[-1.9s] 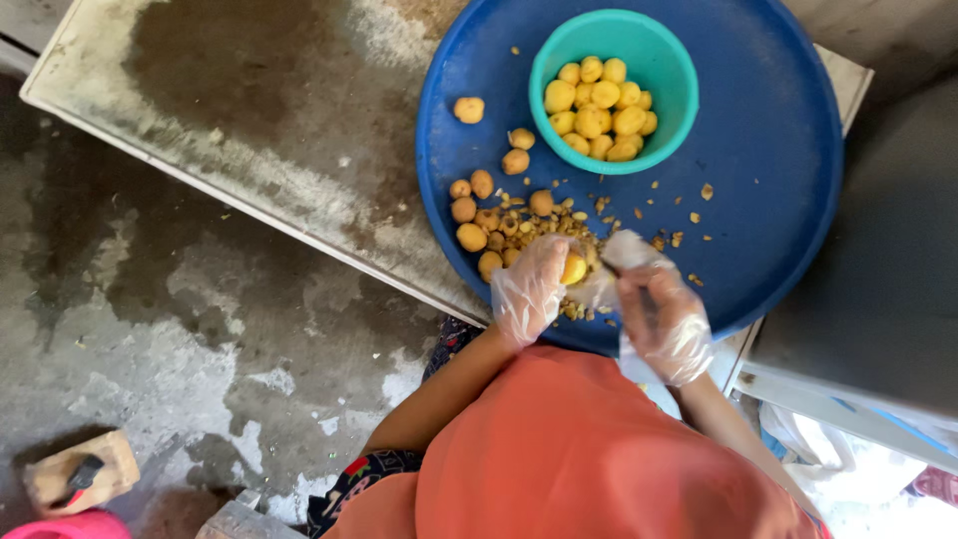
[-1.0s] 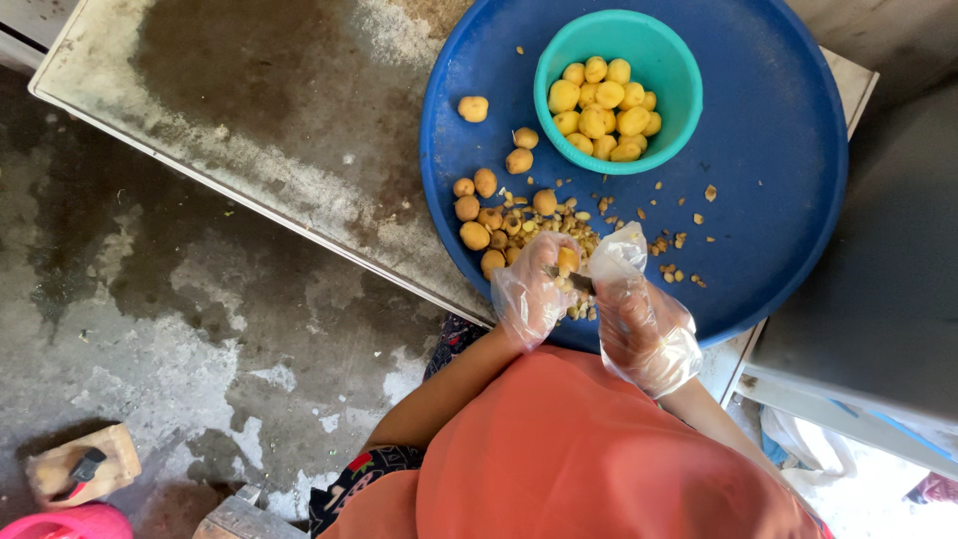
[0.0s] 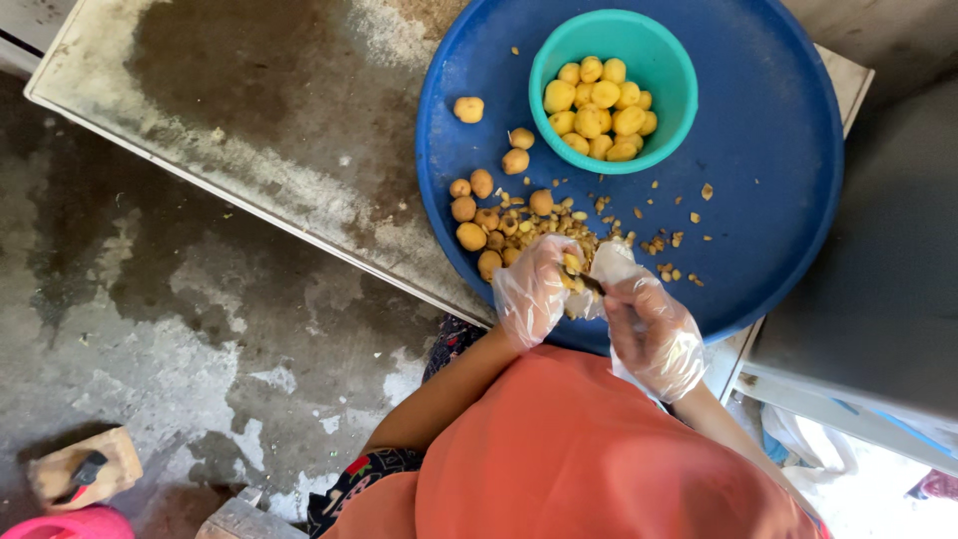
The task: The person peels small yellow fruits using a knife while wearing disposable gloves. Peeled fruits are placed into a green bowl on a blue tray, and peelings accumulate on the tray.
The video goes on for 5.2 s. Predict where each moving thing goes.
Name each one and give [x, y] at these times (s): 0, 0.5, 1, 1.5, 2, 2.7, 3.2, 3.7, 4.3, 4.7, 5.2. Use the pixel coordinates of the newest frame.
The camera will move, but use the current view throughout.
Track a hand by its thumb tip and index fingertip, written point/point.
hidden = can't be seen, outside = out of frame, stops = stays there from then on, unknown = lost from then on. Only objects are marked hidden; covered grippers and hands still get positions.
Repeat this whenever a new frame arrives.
small paring knife: [597, 287] [613, 278] [596, 279] [593, 281] [605, 277] [603, 272] [590, 281] [630, 253] [626, 260] [597, 281] [595, 285]
left hand: [567, 273]/[570, 252] [561, 245]/[570, 237] [589, 270]/[575, 244] [588, 271]/[571, 243] [576, 259]/[569, 241] [592, 269]/[570, 242] [554, 238]/[571, 252] [553, 249]/[569, 254] [578, 269]/[565, 249] [563, 249]/[580, 254] [592, 279]/[582, 249]
right hand: [610, 297]/[617, 295] [623, 291]/[628, 285] [612, 289]/[610, 273] [605, 289]/[607, 260] [618, 285]/[626, 285] [618, 285]/[624, 280] [609, 280]/[605, 260] [639, 261]/[641, 256] [633, 268]/[639, 265] [612, 291]/[617, 283] [605, 294]/[612, 289]

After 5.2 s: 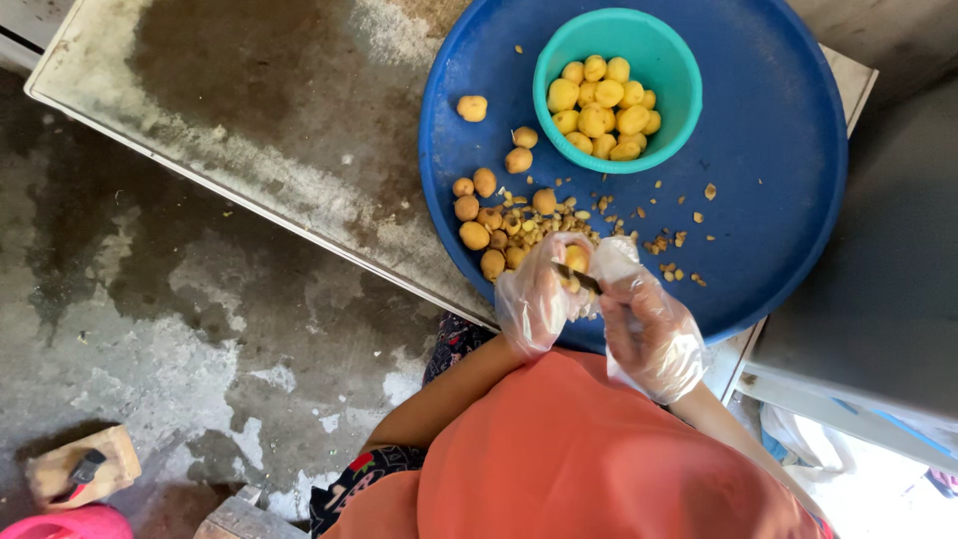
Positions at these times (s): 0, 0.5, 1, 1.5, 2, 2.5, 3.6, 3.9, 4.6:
small paring knife: [593, 286] [608, 266] [587, 283] [594, 283] [619, 273] [613, 264] [596, 275] [631, 263] [627, 266]
left hand: [590, 280]/[580, 251] [572, 266]/[566, 248] [577, 267]/[576, 250] [573, 263]/[573, 253] [571, 269]/[566, 255] [592, 278]/[580, 245] [556, 248]/[576, 255] [547, 248]/[569, 256] [581, 279]/[570, 254]
right hand: [603, 295]/[611, 290] [618, 278]/[622, 266] [601, 292]/[604, 286] [604, 295]/[610, 291] [628, 279]/[634, 283] [623, 274]/[623, 271] [614, 287]/[616, 263] [636, 273]/[641, 274] [634, 275]/[637, 277]

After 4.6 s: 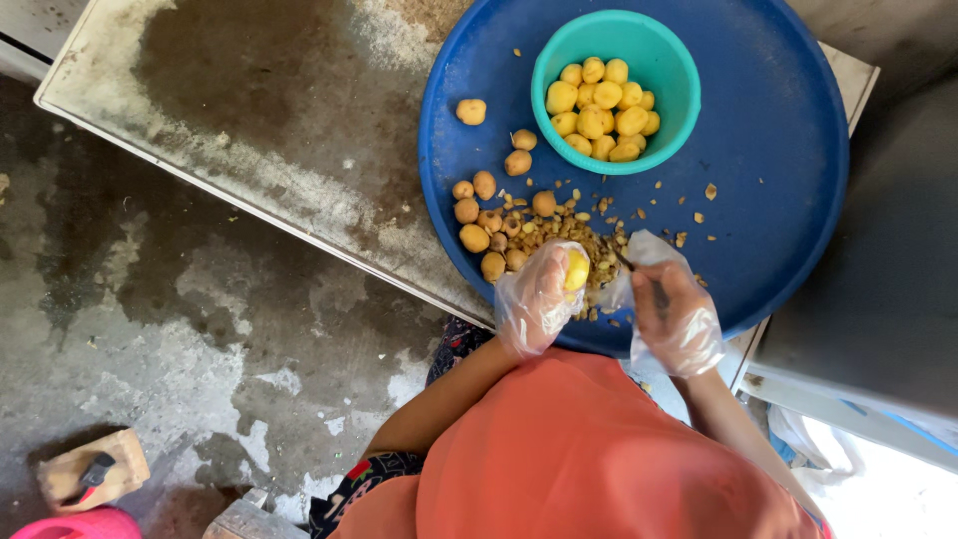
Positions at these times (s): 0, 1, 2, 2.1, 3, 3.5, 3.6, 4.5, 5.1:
small yellow fruit: [573, 269] [576, 265] [581, 269] [580, 269] [585, 255] [571, 249] [572, 249] [576, 255] [580, 261]
small paring knife: [627, 265] [603, 287] [607, 286] [605, 286] [613, 275] [596, 269] [590, 270] [590, 278] [598, 280]
left hand: [581, 278]/[570, 254] [585, 277]/[567, 242] [591, 267]/[590, 265] [585, 263]/[594, 265] [582, 262]/[586, 247] [548, 239]/[580, 251] [596, 274]/[586, 254] [597, 286]/[586, 259] [598, 298]/[586, 261]
right hand: [635, 274]/[638, 276] [617, 295]/[623, 294] [621, 292]/[627, 286] [620, 296]/[624, 275] [628, 283]/[636, 285] [611, 280]/[614, 271] [604, 280]/[608, 276] [601, 284]/[607, 276] [614, 292]/[618, 281]

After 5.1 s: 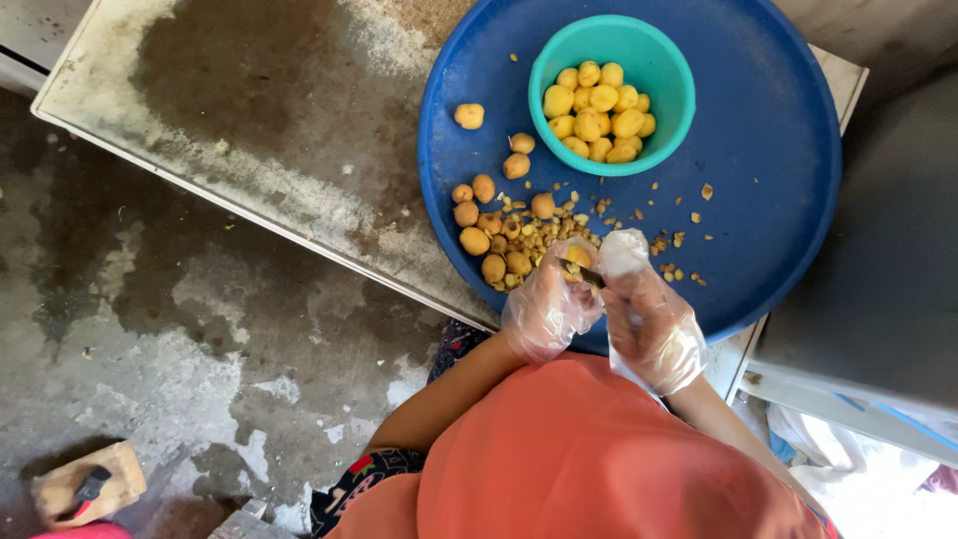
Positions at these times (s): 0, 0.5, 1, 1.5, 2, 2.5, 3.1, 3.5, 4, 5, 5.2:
small paring knife: [594, 280] [596, 287] [586, 287] [607, 278] [597, 286] [602, 290] [594, 295] [620, 270] [610, 276] [606, 276] [596, 269]
left hand: [594, 299]/[583, 262] [558, 247]/[591, 259] [571, 257]/[571, 251] [552, 255]/[563, 264] [570, 263]/[585, 270] [599, 281]/[582, 263] [585, 277]/[574, 244] [588, 279]/[573, 252] [572, 268]/[582, 264] [587, 279]/[592, 260] [602, 286]/[589, 253]
right hand: [610, 292]/[614, 281] [613, 296]/[620, 299] [599, 287]/[607, 269] [624, 293]/[628, 294] [612, 293]/[616, 283] [614, 299]/[623, 301] [607, 297]/[617, 291] [633, 276]/[640, 284] [626, 292]/[628, 289] [614, 284]/[622, 284] [607, 279]/[615, 276]

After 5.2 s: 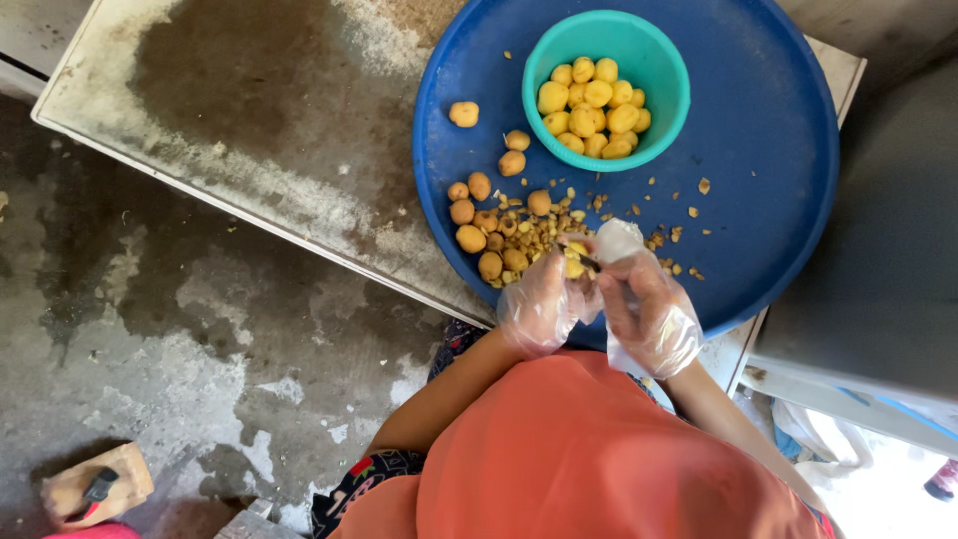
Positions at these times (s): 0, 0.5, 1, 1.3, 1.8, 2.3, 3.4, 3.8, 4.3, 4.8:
small yellow fruit: [573, 259] [569, 255] [569, 257] [573, 258] [574, 268] [579, 262] [580, 269] stops
small paring knife: [593, 265] [581, 275] [580, 276] [583, 276] [597, 272] [592, 279] [600, 282] [629, 271] [631, 273] [608, 279]
left hand: [599, 282]/[586, 249] [592, 282]/[581, 253] [541, 238]/[587, 244] [601, 303]/[578, 264] [558, 234]/[599, 262] [591, 297]/[572, 257] [590, 291]/[565, 244] [581, 264]/[578, 262] [563, 259]/[588, 261] [564, 252]/[587, 256]
right hand: [604, 275]/[612, 271] [592, 283]/[601, 283] [593, 286]/[596, 248] [598, 285]/[596, 255] [612, 284]/[622, 285] [608, 279]/[612, 261] [611, 290]/[620, 289] [639, 279]/[650, 280] [640, 280]/[648, 281] [616, 288]/[633, 293]

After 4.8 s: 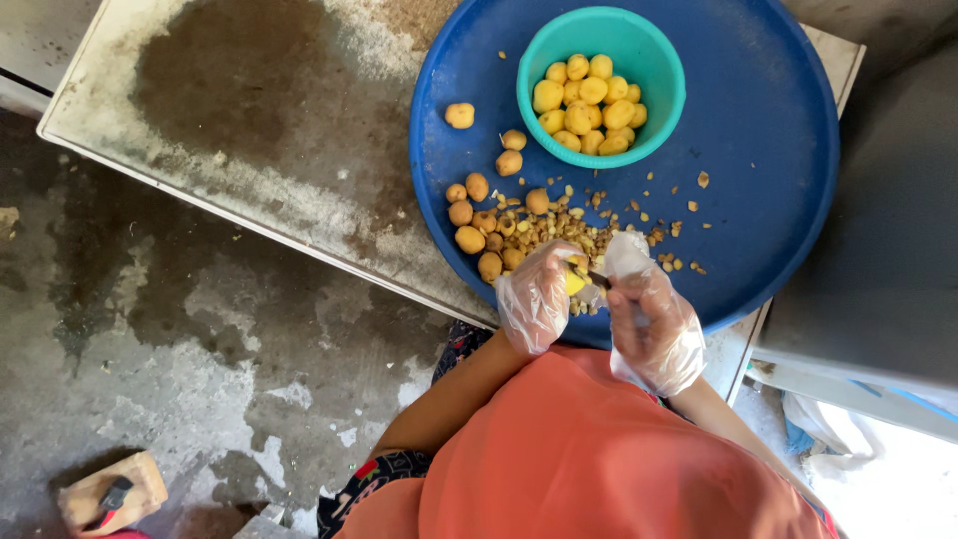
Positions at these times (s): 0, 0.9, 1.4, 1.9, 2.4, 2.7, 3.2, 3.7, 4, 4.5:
small yellow fruit: [573, 275] [568, 266] [571, 262] [565, 263] [576, 266] [572, 268] [590, 312] [600, 302] [579, 283] [573, 274]
small paring knife: [600, 280] [594, 278] [590, 282] [587, 279] [628, 266] [688, 273] [629, 308] [636, 303] [622, 291] [651, 271]
left hand: [555, 254]/[579, 257] [588, 287]/[549, 245] [607, 299]/[581, 252] [601, 301]/[580, 262] [599, 289]/[574, 259] [597, 281]/[578, 265] [585, 327]/[589, 283] [582, 320]/[598, 286] [572, 291]/[587, 274] [562, 271]/[585, 265]
right hand: [609, 288]/[626, 293] [610, 287]/[614, 282] [606, 292]/[614, 295] [600, 285]/[617, 283] [634, 281]/[638, 278] [705, 284]/[674, 264] [640, 300]/[642, 328] [647, 303]/[646, 333] [635, 302]/[626, 319] [669, 279]/[636, 300]

